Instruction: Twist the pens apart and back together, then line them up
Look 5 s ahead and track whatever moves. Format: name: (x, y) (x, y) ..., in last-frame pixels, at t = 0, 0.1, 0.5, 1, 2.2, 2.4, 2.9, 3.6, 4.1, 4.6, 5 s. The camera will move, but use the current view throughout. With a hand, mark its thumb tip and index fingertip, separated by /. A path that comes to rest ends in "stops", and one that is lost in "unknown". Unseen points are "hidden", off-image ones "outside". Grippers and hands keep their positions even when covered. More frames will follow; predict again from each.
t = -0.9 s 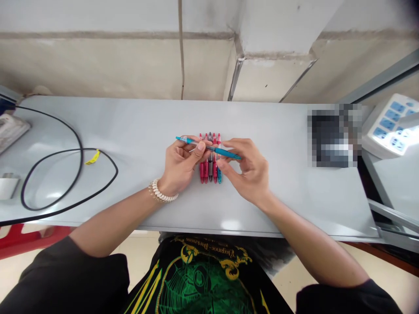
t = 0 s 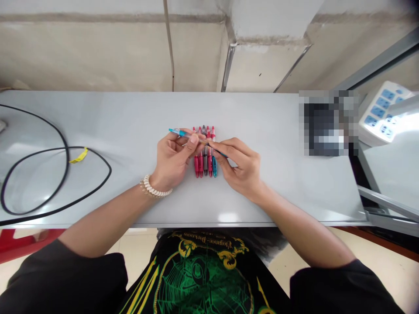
blue gel pen: (202, 143) (205, 139) (212, 145) (207, 143) (180, 149) (170, 151) (212, 136) (247, 125) stops
pink pen with blue grip: (214, 154) (214, 154) (214, 154) (214, 154) (214, 154) (214, 154) (214, 154) (219, 151) (226, 147) (209, 144) (209, 142)
left hand: (202, 135)/(195, 137) (196, 128)/(191, 134) (197, 131)/(193, 131) (205, 138)/(193, 136) (161, 104)/(172, 136) (146, 113)/(156, 130) (188, 129)/(203, 130) (195, 129)/(189, 133) (200, 132)/(193, 135) (203, 136)/(194, 136) (201, 132)/(194, 137)
right hand: (219, 151)/(207, 147) (224, 150)/(211, 149) (223, 153)/(212, 150) (219, 151)/(217, 145) (210, 160)/(211, 162) (219, 152)/(219, 160) (219, 156)/(218, 148) (220, 160)/(214, 162) (227, 158)/(221, 159) (221, 150)/(212, 152) (219, 150)/(218, 146)

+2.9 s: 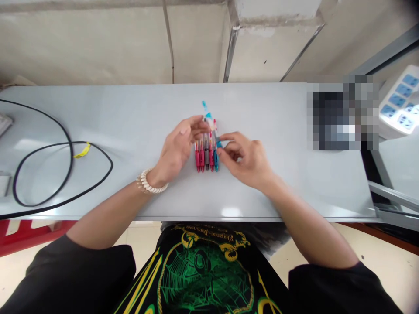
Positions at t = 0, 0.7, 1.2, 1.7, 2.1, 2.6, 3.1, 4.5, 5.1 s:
blue gel pen: (213, 129) (250, 116) stops
pink pen with blue grip: (216, 149) (221, 145) (228, 140) (208, 136) (208, 134) (211, 136) (236, 128) (211, 137) (208, 135)
left hand: (187, 122)/(204, 123) (195, 122)/(189, 127) (201, 125)/(194, 128) (203, 129)/(195, 129) (201, 125)/(195, 130) (205, 129)/(198, 132) (180, 118)/(183, 123) (204, 128)/(198, 133) (202, 126)/(195, 131)
right hand: (221, 150)/(219, 142) (222, 155)/(216, 157) (229, 152)/(223, 153) (222, 143)/(213, 146) (221, 144)/(220, 140) (221, 147)/(218, 138) (241, 134)/(229, 130) (225, 143)/(228, 128) (225, 145)/(218, 138)

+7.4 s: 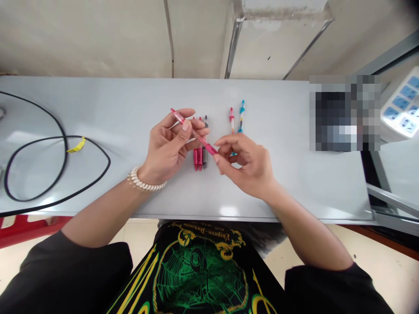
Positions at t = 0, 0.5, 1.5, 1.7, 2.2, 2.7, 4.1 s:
pink gel pen: (196, 133) (200, 133) (205, 138) stops
left hand: (197, 120)/(193, 115) (190, 119)/(186, 126) (198, 124)/(191, 129) (186, 114)/(184, 120) (191, 119)/(193, 127) (195, 120)/(195, 129) (193, 117)/(193, 128)
right hand: (215, 156)/(213, 149) (220, 148)/(213, 139) (217, 150)/(210, 135) (230, 144)/(213, 138) (227, 147)/(210, 142) (221, 149)/(219, 133) (219, 148)/(218, 136)

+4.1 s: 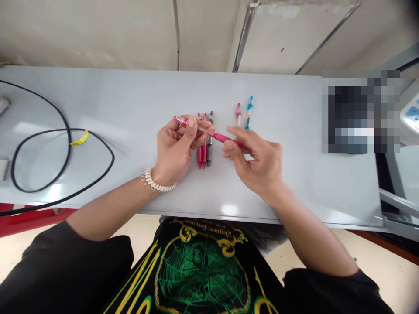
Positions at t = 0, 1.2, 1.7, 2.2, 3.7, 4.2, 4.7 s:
pink gel pen: (211, 133) (207, 133) (209, 135) (206, 138) (202, 149) (199, 142) (254, 122)
left hand: (199, 112)/(197, 124) (200, 118)/(199, 125) (203, 119)/(201, 125) (203, 120)/(203, 127) (180, 98)/(200, 125) (176, 99)/(201, 127) (197, 143)/(198, 126)
right hand: (225, 146)/(224, 134) (227, 145)/(218, 141) (224, 150)/(217, 146) (217, 151)/(213, 162) (206, 164)/(212, 156) (206, 166)/(214, 154) (256, 133)/(257, 126)

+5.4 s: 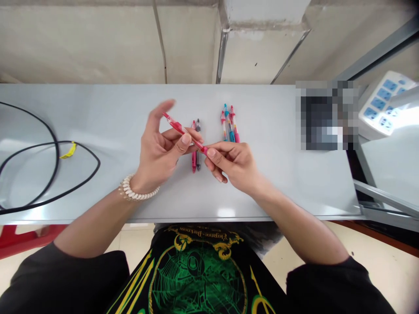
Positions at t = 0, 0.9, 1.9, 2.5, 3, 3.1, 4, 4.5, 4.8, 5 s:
left hand: (196, 136)/(180, 113) (193, 129)/(178, 132) (181, 120)/(178, 128) (189, 127)/(180, 132) (191, 132)/(180, 133) (191, 132)/(180, 133) (192, 130)/(179, 132) (190, 137)/(183, 129) (189, 134)/(178, 128) (192, 134)/(181, 126)
right hand: (204, 151)/(203, 161) (208, 146)/(206, 144) (221, 149)/(199, 141) (218, 151)/(202, 139) (214, 149)/(206, 145) (213, 148)/(206, 142) (207, 149)/(207, 155) (201, 151)/(199, 167) (200, 157)/(205, 170) (200, 157)/(198, 173)

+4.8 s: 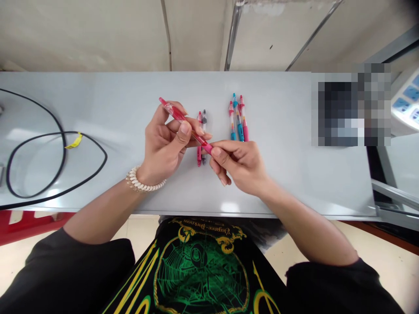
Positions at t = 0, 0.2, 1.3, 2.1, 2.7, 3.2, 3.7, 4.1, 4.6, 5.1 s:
pink gel pen: (192, 132) (192, 133) (166, 130) hidden hidden hidden hidden hidden hidden hidden
gray gel pen: (204, 133) (204, 133) (204, 133) (204, 133) (204, 133) (204, 133) (203, 135) (193, 123) (192, 123) (188, 123)
left hand: (196, 125)/(185, 118) (200, 125)/(188, 116) (106, 85)/(170, 118) (245, 126)/(238, 107) (153, 124)/(141, 106) (138, 126)/(119, 114) (167, 143)/(161, 121) (203, 100)/(206, 105) (201, 112)/(193, 111) (195, 109)/(189, 115)
right hand: (207, 150)/(212, 164) (207, 150)/(204, 167) (194, 162)/(198, 147) (260, 156)/(262, 139) (267, 167)/(264, 157) (229, 161)/(224, 152) (210, 149)/(208, 154) (205, 145)/(212, 140) (211, 134)/(208, 141) (212, 136)/(214, 132)

